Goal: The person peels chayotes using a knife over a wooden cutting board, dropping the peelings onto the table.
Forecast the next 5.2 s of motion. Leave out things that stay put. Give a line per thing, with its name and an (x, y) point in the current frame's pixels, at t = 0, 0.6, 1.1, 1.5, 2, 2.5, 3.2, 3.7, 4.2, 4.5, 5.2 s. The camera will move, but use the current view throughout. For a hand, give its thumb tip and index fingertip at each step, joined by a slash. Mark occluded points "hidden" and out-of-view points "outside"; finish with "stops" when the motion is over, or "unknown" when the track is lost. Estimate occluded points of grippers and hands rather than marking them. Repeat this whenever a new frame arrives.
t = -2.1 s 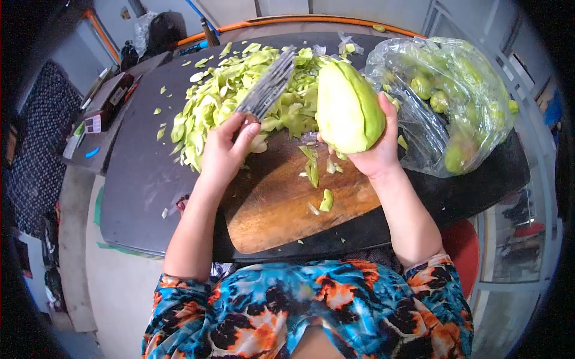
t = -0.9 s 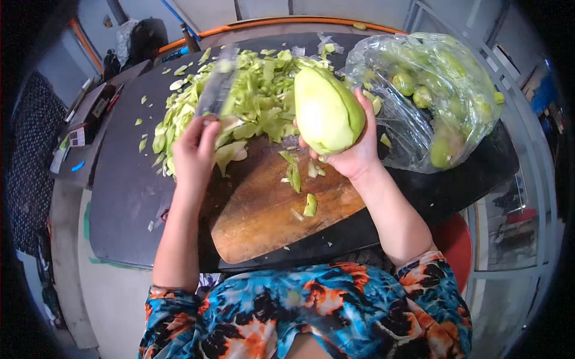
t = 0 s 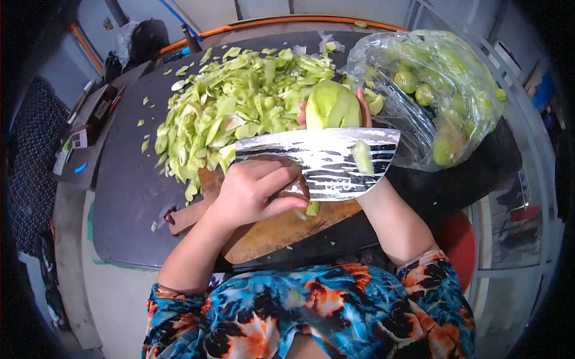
striped cleaver with wooden handle: (314, 162) (300, 138) (293, 136) (302, 153) (308, 158) (295, 134) (297, 151) (242, 93) (298, 154) (290, 131) (307, 161)
large pale green chayote: (333, 112) (344, 96) (339, 101) (331, 105) (324, 107) (333, 101) (332, 100) (359, 100) (327, 102) (332, 113) (328, 108)
left hand: (303, 206)/(294, 176) (295, 187)/(279, 160) (282, 183)/(270, 170) (295, 199)/(281, 177) (297, 200)/(283, 172) (283, 187)/(267, 165) (291, 204)/(276, 168) (238, 140)/(234, 140) (290, 203)/(277, 174) (279, 177)/(265, 162) (295, 217)/(281, 179)
right hand: (362, 88)/(318, 94) (374, 89)/(335, 80) (372, 84)/(329, 82) (356, 91)/(313, 94) (350, 91)/(306, 94) (361, 93)/(318, 86) (357, 91)/(315, 88) (396, 83)/(331, 77) (357, 91)/(311, 94) (363, 91)/(307, 96) (355, 89)/(310, 96)

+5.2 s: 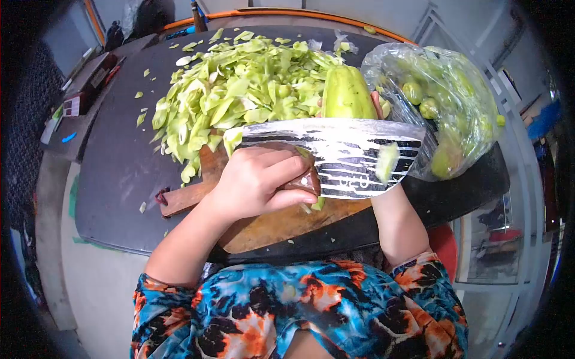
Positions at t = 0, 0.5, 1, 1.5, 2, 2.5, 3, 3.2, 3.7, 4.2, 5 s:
striped cleaver with wooden handle: (329, 154) (233, 58) (323, 147) (314, 120) (295, 103) (325, 153) (322, 151) (321, 149) (315, 146) (272, 80) (328, 156)
large pale green chayote: (348, 106) (368, 124) (347, 103) (361, 129) (351, 129) (350, 103) (339, 106) (341, 107) (334, 107) (354, 116) (343, 114)
left hand: (310, 210)/(299, 169) (227, 106)/(228, 108) (306, 203)/(295, 164) (293, 177)/(281, 148) (284, 149)/(272, 141) (307, 201)/(295, 173) (306, 200)/(290, 174) (305, 197)/(290, 177) (300, 193)/(279, 172) (259, 122)/(254, 123) (312, 202)/(306, 171)
right hand: (377, 92)/(332, 91) (410, 105)/(330, 99) (378, 97)/(331, 94) (385, 96)/(340, 97) (387, 102)/(324, 101) (382, 96)/(334, 91) (371, 96)/(331, 92) (370, 103)/(328, 99) (370, 108)/(335, 101) (385, 95)/(334, 88) (376, 97)/(329, 97)

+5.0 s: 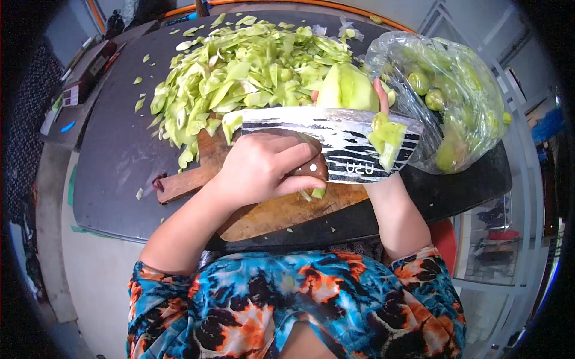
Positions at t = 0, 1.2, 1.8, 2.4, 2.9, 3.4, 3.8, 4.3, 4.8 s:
striped cleaver with wooden handle: (331, 142) (323, 132) (297, 87) (285, 73) (330, 140) (253, 49) (322, 127) (312, 79) (321, 127)
large pale green chayote: (348, 99) (350, 94) (366, 90) (361, 92) (338, 92) (358, 92) (344, 85) (341, 109) (331, 88)
left hand: (313, 190)/(307, 157) (312, 180)/(301, 147) (284, 130)/(269, 123) (274, 113)/(266, 110) (313, 189)/(304, 158) (243, 91)/(238, 91) (307, 176)/(294, 148) (294, 143)/(278, 124) (307, 178)/(296, 147)
right hand: (383, 82)/(333, 80) (386, 85)/(343, 73) (406, 82)/(366, 68) (397, 81)/(356, 69) (376, 82)/(332, 76) (401, 80)/(351, 65) (375, 84)/(339, 76) (371, 88)/(338, 78) (374, 92)/(329, 87)

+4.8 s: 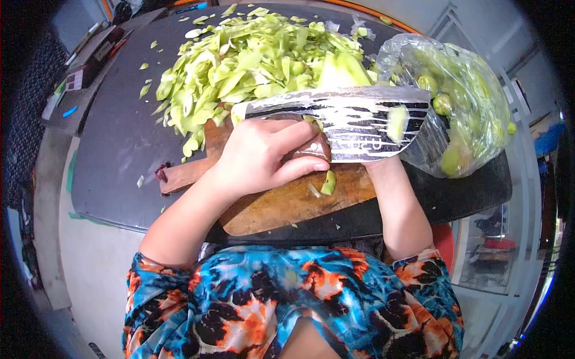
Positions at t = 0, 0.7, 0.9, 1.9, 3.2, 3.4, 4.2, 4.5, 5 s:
striped cleaver with wooden handle: (336, 122) (316, 92) (278, 45) (344, 143) (294, 64) (272, 44) (307, 83) (273, 40) (346, 131)
large pale green chayote: (345, 84) (353, 112) (357, 104) (379, 89) (379, 91) (393, 88) (363, 100) (365, 87) (367, 81)
left hand: (319, 173)/(309, 141) (298, 135)/(283, 121) (267, 87)/(257, 89) (319, 192)/(309, 157) (275, 101)/(263, 93) (257, 83)/(251, 82) (292, 123)/(278, 112) (254, 80)/(251, 86) (326, 178)/(320, 147)
right hand: (387, 91)/(344, 83) (392, 95)/(351, 77) (402, 88)/(343, 72) (407, 80)/(361, 72) (415, 85)/(363, 70) (429, 85)/(375, 67) (391, 81)/(341, 78) (396, 78)/(348, 71) (406, 77)/(357, 65)

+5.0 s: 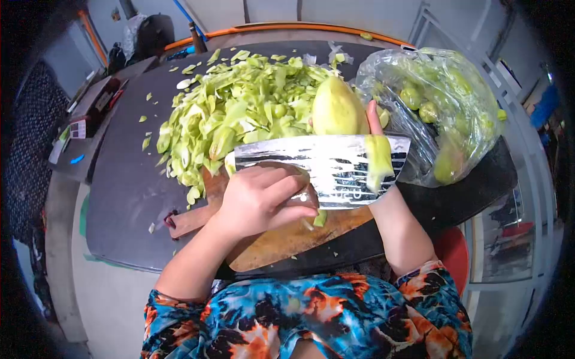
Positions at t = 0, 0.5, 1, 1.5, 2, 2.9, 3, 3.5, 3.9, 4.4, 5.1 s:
striped cleaver with wooden handle: (322, 169) (326, 175) (273, 106) (325, 173) (245, 94) (307, 144) (327, 176) (333, 184) (333, 183) (269, 107) (329, 181)
large pale green chayote: (340, 115) (326, 124) (333, 127) (323, 123) (326, 133) (331, 122) (327, 124) (328, 129) (326, 130) (333, 132) (322, 127)
left hand: (310, 213)/(299, 187) (309, 221)/(302, 190) (266, 154)/(255, 151) (313, 215)/(299, 192) (242, 136)/(238, 136) (297, 197)/(279, 177) (314, 219)/(302, 193) (314, 231)/(309, 196) (319, 225)/(309, 197) (266, 156)/(255, 150) (312, 226)/(306, 195)
right hand: (376, 102)/(328, 100) (355, 107)/(315, 106) (362, 112)/(317, 115) (355, 111)/(313, 111) (355, 119)/(314, 121) (364, 109)/(329, 102) (361, 111)/(321, 108) (360, 113)/(312, 113) (352, 117)/(312, 113) (365, 113)/(317, 115) (348, 113)/(310, 115)

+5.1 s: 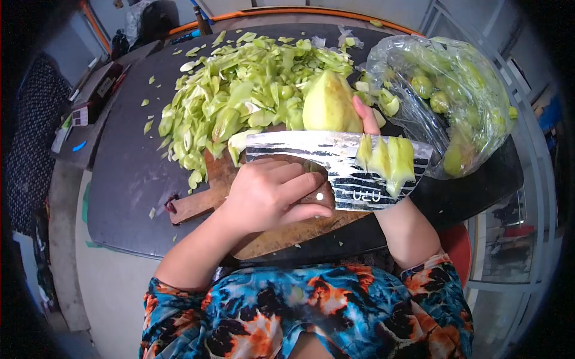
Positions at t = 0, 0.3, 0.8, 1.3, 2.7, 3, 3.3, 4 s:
striped cleaver with wooden handle: (338, 167) (279, 95) (332, 162) (252, 75) (256, 80) (331, 160) (290, 95) (240, 73)
large pale green chayote: (332, 109) (339, 114) (333, 107) (334, 116) (341, 115) (332, 109) (333, 128) (318, 129)
left hand: (318, 215)/(312, 182) (268, 139)/(259, 139) (319, 211)/(310, 177) (247, 123)/(243, 127) (254, 128)/(242, 126) (316, 207)/(305, 179) (281, 154)/(265, 143) (249, 117)/(238, 116)
right hand: (359, 96)/(319, 96) (372, 99)/(332, 96) (363, 92)/(323, 91) (367, 100)/(328, 97) (370, 99)/(330, 98) (358, 96)/(321, 95) (357, 101)/(326, 98) (340, 109)/(311, 105)

